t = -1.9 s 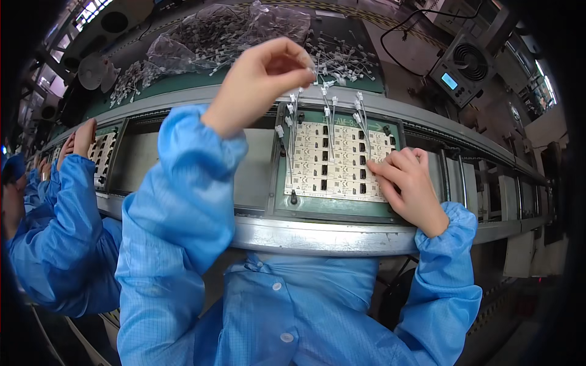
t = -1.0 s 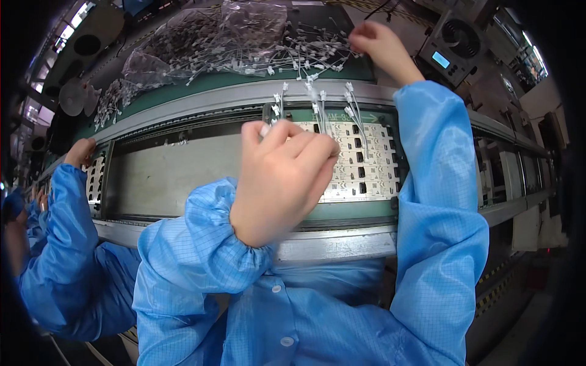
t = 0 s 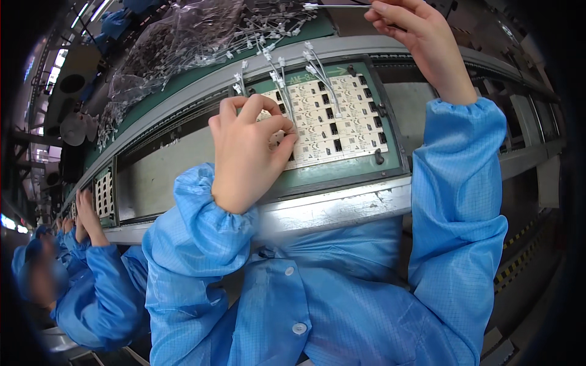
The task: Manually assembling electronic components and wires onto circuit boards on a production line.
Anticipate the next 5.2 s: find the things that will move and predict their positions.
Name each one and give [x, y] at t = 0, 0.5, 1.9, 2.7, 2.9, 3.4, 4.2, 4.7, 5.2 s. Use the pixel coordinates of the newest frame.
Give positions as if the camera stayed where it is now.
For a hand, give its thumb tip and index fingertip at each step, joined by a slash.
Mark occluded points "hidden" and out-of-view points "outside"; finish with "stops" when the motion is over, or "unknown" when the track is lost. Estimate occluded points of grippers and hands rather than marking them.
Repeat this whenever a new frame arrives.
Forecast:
gray wire with white connector: [267, 115] hidden [279, 108] [279, 108] [279, 108] hidden hidden hidden hidden
gray wire with white connector: [337, 6] [333, 1] [332, 94] [335, 95] [336, 94] hidden hidden hidden hidden
gray wire with white connector: hidden hidden [254, 28] [232, 23] [213, 26] [214, 52] [220, 120] [295, 108] [295, 118]
gray wire with white connector: hidden hidden hidden hidden hidden [285, 23] [272, 1] outside [337, 7]
left hand: [287, 137]/[286, 134] [297, 152]/[294, 148] [241, 28]/[241, 30] [222, 20]/[219, 7] [208, 30]/[205, 22] [241, 111]/[249, 97] [270, 130]/[276, 122] [306, 152]/[307, 147] [299, 157]/[299, 152]
right hand: [380, 2]/[374, 1] [379, 10]/[371, 6] [355, 126]/[356, 120] [363, 129]/[362, 125] [365, 134]/[361, 126] [310, 25]/[301, 19] outside outside [375, 8]/[367, 8]

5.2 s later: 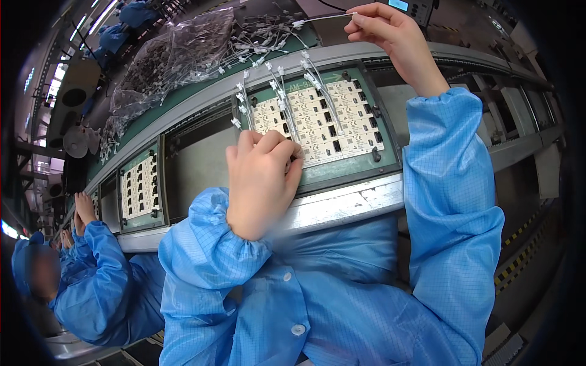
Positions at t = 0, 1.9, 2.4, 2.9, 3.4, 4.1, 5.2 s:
left hand: [295, 162]/[295, 158] [333, 120]/[315, 106] [319, 79]/[310, 63] [331, 84]/[332, 76] [331, 83]/[332, 79] [329, 71]/[331, 64] [316, 60]/[313, 57]
right hand: [357, 15]/[351, 16] [375, 119]/[353, 112] [324, 48]/[313, 43] [361, 67]/[357, 61] [355, 68]/[355, 63] [348, 64]/[348, 62] [376, 63]/[369, 66]

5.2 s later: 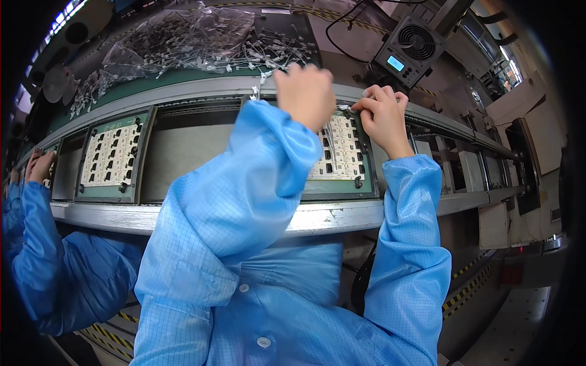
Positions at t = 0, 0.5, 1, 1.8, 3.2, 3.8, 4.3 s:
left hand: [321, 92]/[318, 88] [297, 96]/[294, 88] [307, 107]/[312, 104] [258, 86]/[247, 81] [268, 95]/[275, 94] [266, 100]/[277, 100] [256, 77]/[272, 79]
right hand: [367, 110]/[360, 110] [327, 102]/[333, 100] [325, 105]/[326, 101] [323, 101]/[321, 95] [298, 102]/[305, 101] [297, 102]/[303, 104] [294, 95]/[307, 92]

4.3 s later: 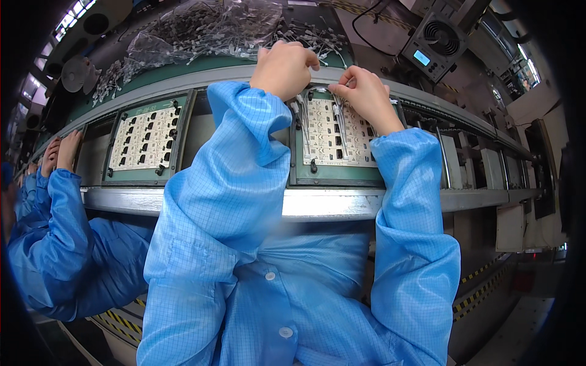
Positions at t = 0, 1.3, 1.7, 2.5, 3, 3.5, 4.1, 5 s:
green carrier tray with circuit board panel: [343, 135] [490, 156] [507, 162] [513, 162] stops
green carrier tray with circuit board panel: [145, 139] hidden hidden [157, 142] [236, 134] [315, 139] stops
gray wire with white connector: hidden hidden hidden hidden hidden [335, 50] [346, 43] [308, 81]
gray wire with white connector: hidden hidden hidden hidden hidden hidden [269, 54] [263, 74]
left hand: [297, 67]/[312, 70] [241, 65]/[248, 60] [185, 71]/[190, 67] [117, 135]/[105, 138] [178, 136]/[165, 120] [252, 52]/[256, 44] [257, 53]/[258, 50] [256, 86]/[256, 83]
right hand: [333, 86]/[344, 84] [473, 179]/[472, 167] [495, 177]/[496, 164] [427, 116]/[420, 94] [340, 69]/[341, 63] [346, 58]/[348, 58] [359, 41]/[350, 41] [323, 104]/[320, 98]

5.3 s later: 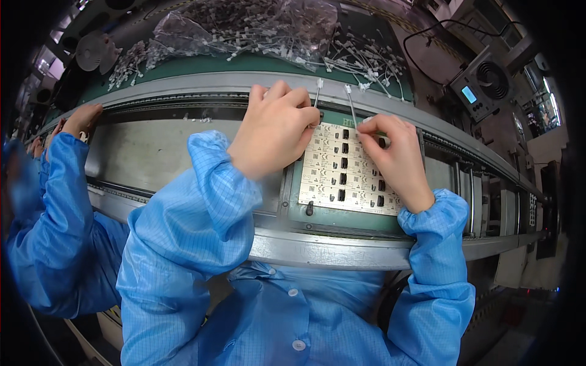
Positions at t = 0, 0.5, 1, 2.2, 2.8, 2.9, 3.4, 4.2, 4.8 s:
gray wire with white connector: [318, 94] [312, 92] [316, 91] [326, 90] [329, 95] [330, 92] [337, 96] [334, 101] [334, 101]
gray wire with white connector: hidden hidden hidden [397, 98] [402, 89] [405, 92] [409, 96] [411, 115] [393, 120]
left hand: [308, 128]/[309, 125] [307, 124]/[310, 124] [305, 126]/[315, 124] [307, 124]/[314, 124] [308, 128]/[309, 125] [309, 128]/[311, 125] [309, 130]/[310, 130] [318, 65]/[321, 59] [337, 56]/[335, 49]
right hand: [365, 136]/[366, 129] [364, 138]/[366, 135] [369, 141]/[368, 135] [421, 90]/[415, 90] [433, 96]/[424, 91] [434, 98]/[425, 93] [439, 100]/[428, 93] [417, 135]/[417, 135] [394, 148]/[396, 146]

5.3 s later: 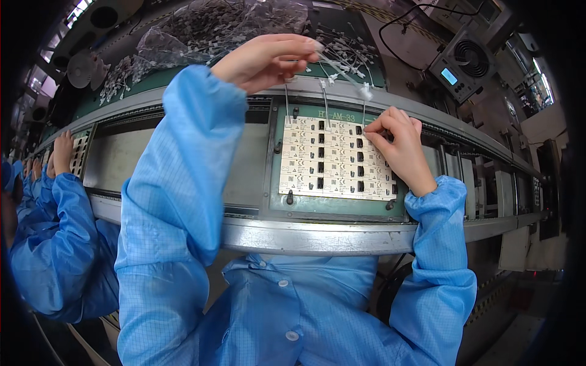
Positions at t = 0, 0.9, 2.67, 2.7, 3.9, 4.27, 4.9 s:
gray wire with white connector: [339, 70] [267, 96] hidden hidden hidden [288, 101] [297, 105]
gray wire with white connector: hidden [367, 70] [387, 55] [387, 55] [387, 71] [382, 64] [373, 75]
left hand: [312, 48]/[316, 48] [292, 126]/[293, 120] [276, 128]/[279, 123] [277, 128]/[279, 123] [285, 126]/[289, 125] [285, 144]/[289, 143] [282, 136]/[286, 135]
right hand: [370, 135]/[372, 134] [376, 82]/[380, 81] [398, 61]/[401, 63] [397, 61]/[400, 63] [396, 66]/[395, 67] [394, 68]/[391, 66] [388, 75]/[383, 70]

